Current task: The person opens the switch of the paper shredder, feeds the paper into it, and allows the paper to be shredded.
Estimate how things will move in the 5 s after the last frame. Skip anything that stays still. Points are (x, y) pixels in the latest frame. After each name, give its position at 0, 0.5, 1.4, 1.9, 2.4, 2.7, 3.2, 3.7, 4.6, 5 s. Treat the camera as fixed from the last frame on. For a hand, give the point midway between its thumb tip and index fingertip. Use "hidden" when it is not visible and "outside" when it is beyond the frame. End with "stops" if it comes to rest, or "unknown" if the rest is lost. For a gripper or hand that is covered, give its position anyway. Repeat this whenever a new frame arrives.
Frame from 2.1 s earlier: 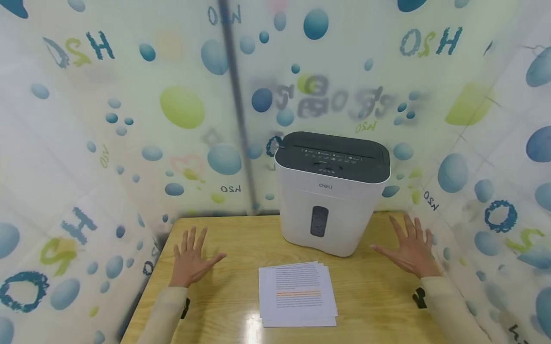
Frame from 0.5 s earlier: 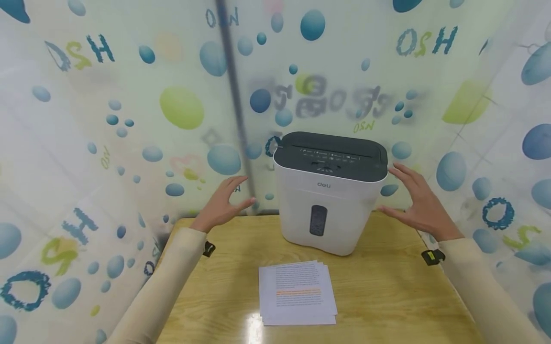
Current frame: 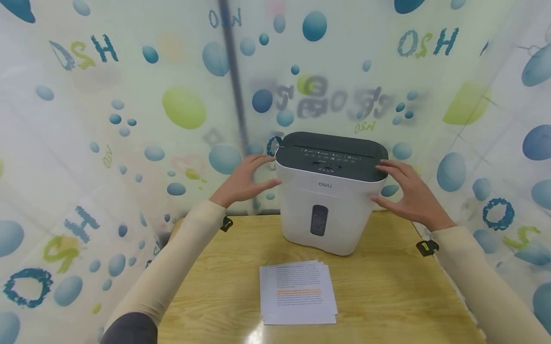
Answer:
left hand: (273, 171) (299, 161) (326, 157) (326, 161) (328, 154) (327, 156) (326, 158) (323, 159) (323, 150) (308, 147)

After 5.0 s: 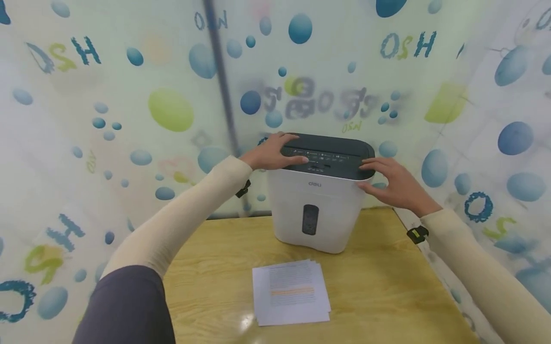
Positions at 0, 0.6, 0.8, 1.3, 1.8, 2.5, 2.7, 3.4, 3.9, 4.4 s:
left hand: (297, 148) (261, 160) (249, 169) (234, 196) (233, 228) (251, 260) (256, 268) (271, 289) (271, 294) (271, 294)
right hand: (355, 179) (368, 179) (372, 184) (371, 201) (359, 222) (331, 253) (326, 260) (303, 282) stops

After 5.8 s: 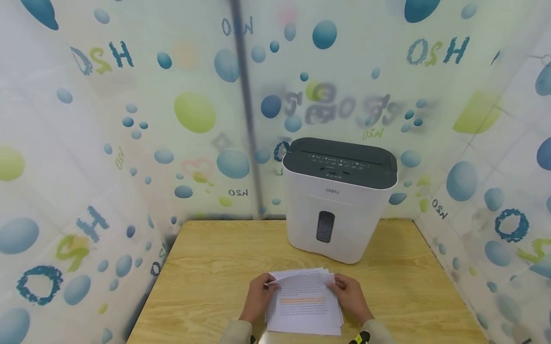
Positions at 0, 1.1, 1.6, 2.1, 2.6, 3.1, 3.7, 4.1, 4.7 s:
printed paper sheet with orange highlight: (304, 301) (307, 288) (310, 272) (312, 251) (319, 230) (326, 209) (330, 181) (337, 160) (346, 136)
left hand: (273, 284) (276, 266) (279, 249) (279, 229) (284, 208) (291, 184) (295, 155) (300, 134) (311, 111)
right hand: (323, 283) (331, 273) (336, 258) (338, 241) (348, 222) (359, 203) (368, 177) (375, 154) (384, 128)

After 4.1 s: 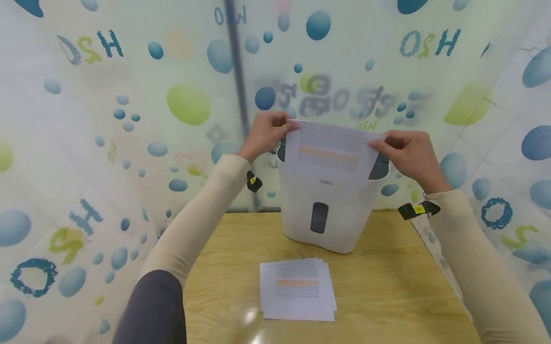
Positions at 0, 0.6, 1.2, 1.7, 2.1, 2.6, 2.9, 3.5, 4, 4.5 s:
printed paper sheet with orange highlight: (331, 153) (340, 129) (341, 126) (339, 129) (338, 135) (337, 141) (337, 142) (335, 144) (336, 146) hidden
left hand: (294, 127) (305, 103) (306, 103) (306, 107) (305, 113) (306, 120) (306, 122) (304, 132) (310, 127) (314, 121)
right hand: (368, 147) (376, 121) (370, 115) (368, 121) (367, 127) (364, 135) (364, 137) (362, 143) (354, 139) (352, 136)

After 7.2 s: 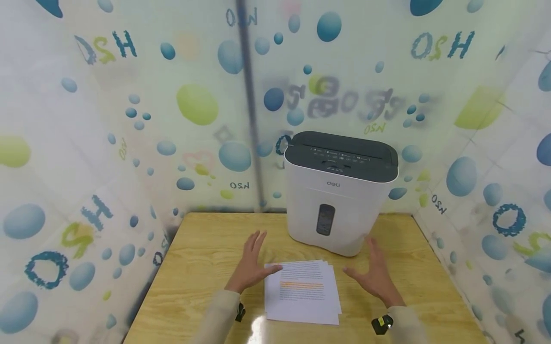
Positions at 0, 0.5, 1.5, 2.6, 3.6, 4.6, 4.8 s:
printed paper sheet with orange highlight: (302, 291) (302, 291) (302, 291) (303, 292) (305, 295) (308, 289) (309, 282)
left hand: (269, 249) (280, 268) (285, 288) (285, 288) (275, 275) (278, 266) (279, 260)
right hand: (351, 251) (329, 269) (313, 285) (315, 282) (324, 274) (331, 269) (332, 265)

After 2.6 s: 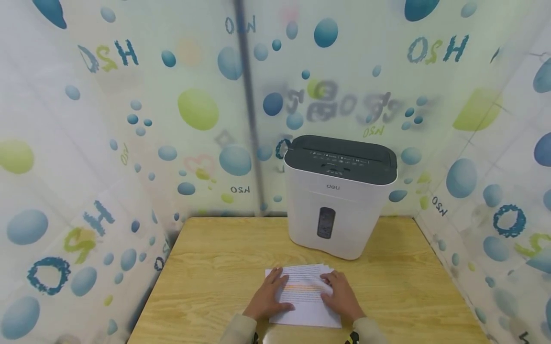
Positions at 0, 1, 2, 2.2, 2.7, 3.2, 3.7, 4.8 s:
printed paper sheet with orange highlight: (304, 295) (306, 298) (308, 292) (310, 285) (311, 271) (314, 255) (317, 239) (322, 200)
left hand: (287, 292) (276, 278) (279, 269) (280, 264) (280, 250) (282, 233) (284, 218) (285, 177)
right hand: (316, 285) (326, 278) (332, 272) (333, 268) (335, 254) (340, 240) (344, 226) (353, 186)

